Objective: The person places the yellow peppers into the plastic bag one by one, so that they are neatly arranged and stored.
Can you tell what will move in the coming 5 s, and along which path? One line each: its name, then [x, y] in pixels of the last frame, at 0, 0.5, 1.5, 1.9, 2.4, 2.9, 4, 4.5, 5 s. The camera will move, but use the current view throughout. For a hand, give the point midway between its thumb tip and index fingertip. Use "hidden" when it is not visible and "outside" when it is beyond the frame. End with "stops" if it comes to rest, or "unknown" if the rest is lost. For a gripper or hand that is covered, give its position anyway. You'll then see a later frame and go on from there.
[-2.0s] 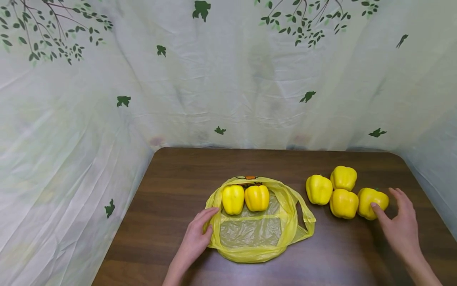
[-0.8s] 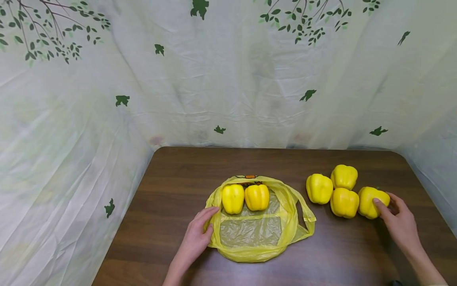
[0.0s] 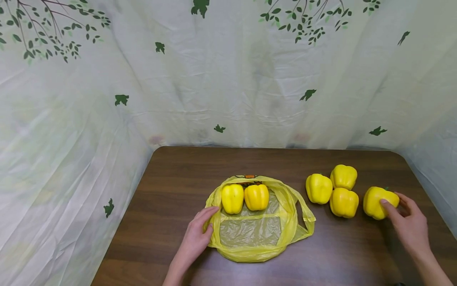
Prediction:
yellow bell pepper: [379, 203] [384, 200] [368, 195] [358, 197] [344, 199] [329, 201] [309, 202] [300, 205] [292, 206]
right hand: [382, 197] [387, 193] [371, 188] [361, 188] [346, 189] [331, 191] [308, 191] [297, 194] [288, 196]

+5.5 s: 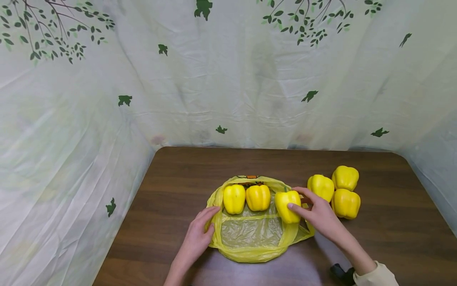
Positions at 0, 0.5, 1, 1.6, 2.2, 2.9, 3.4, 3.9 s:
right hand: [283, 197] [278, 196] [276, 195] [276, 196] [274, 202] [273, 200] [278, 202] [291, 200]

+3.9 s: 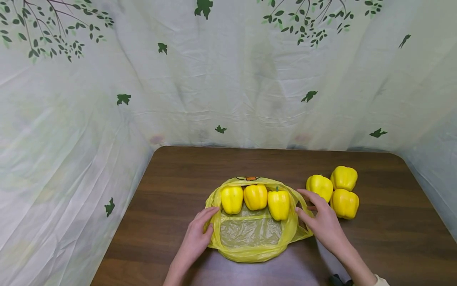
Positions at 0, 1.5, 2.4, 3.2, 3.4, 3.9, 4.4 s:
right hand: [290, 200] [328, 198] [340, 195] [341, 197] [342, 197] [341, 198] [341, 202]

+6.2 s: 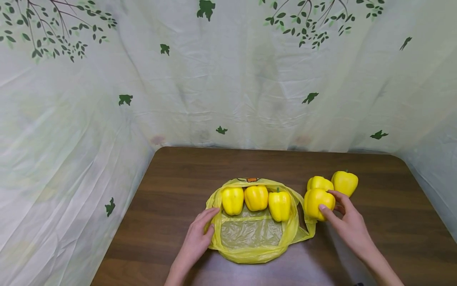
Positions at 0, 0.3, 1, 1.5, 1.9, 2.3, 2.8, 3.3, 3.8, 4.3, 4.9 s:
yellow bell pepper: [319, 205] [312, 205] [300, 208] [290, 215] [282, 220] [273, 224] [260, 229] [249, 231] [242, 232] [234, 233] [229, 233]
right hand: [318, 197] [309, 197] [296, 201] [285, 207] [277, 212] [268, 216] [254, 221] [243, 223] [235, 224] [228, 224] [222, 225]

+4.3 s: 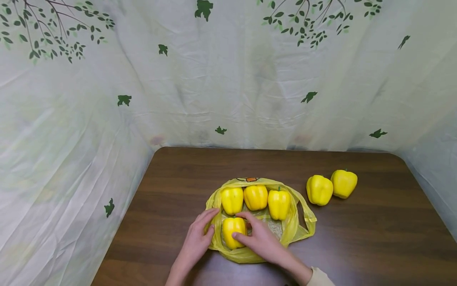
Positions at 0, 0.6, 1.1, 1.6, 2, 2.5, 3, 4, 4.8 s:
right hand: [227, 224] [222, 225] [225, 223] [236, 222] [246, 220] [254, 224] [269, 220] [307, 205] [330, 194]

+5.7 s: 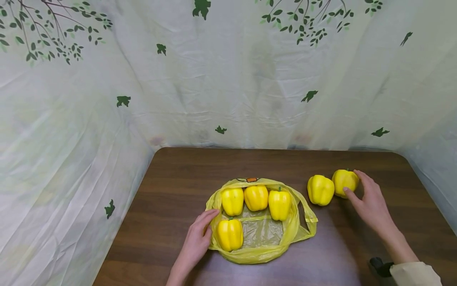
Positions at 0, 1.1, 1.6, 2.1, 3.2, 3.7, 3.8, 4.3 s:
yellow bell pepper: [346, 184] [345, 183] [346, 184] [353, 190] [355, 205] [348, 209] [346, 209] [331, 215]
right hand: [343, 179] [344, 177] [344, 178] [352, 182] [357, 198] [350, 202] [347, 202] [330, 205]

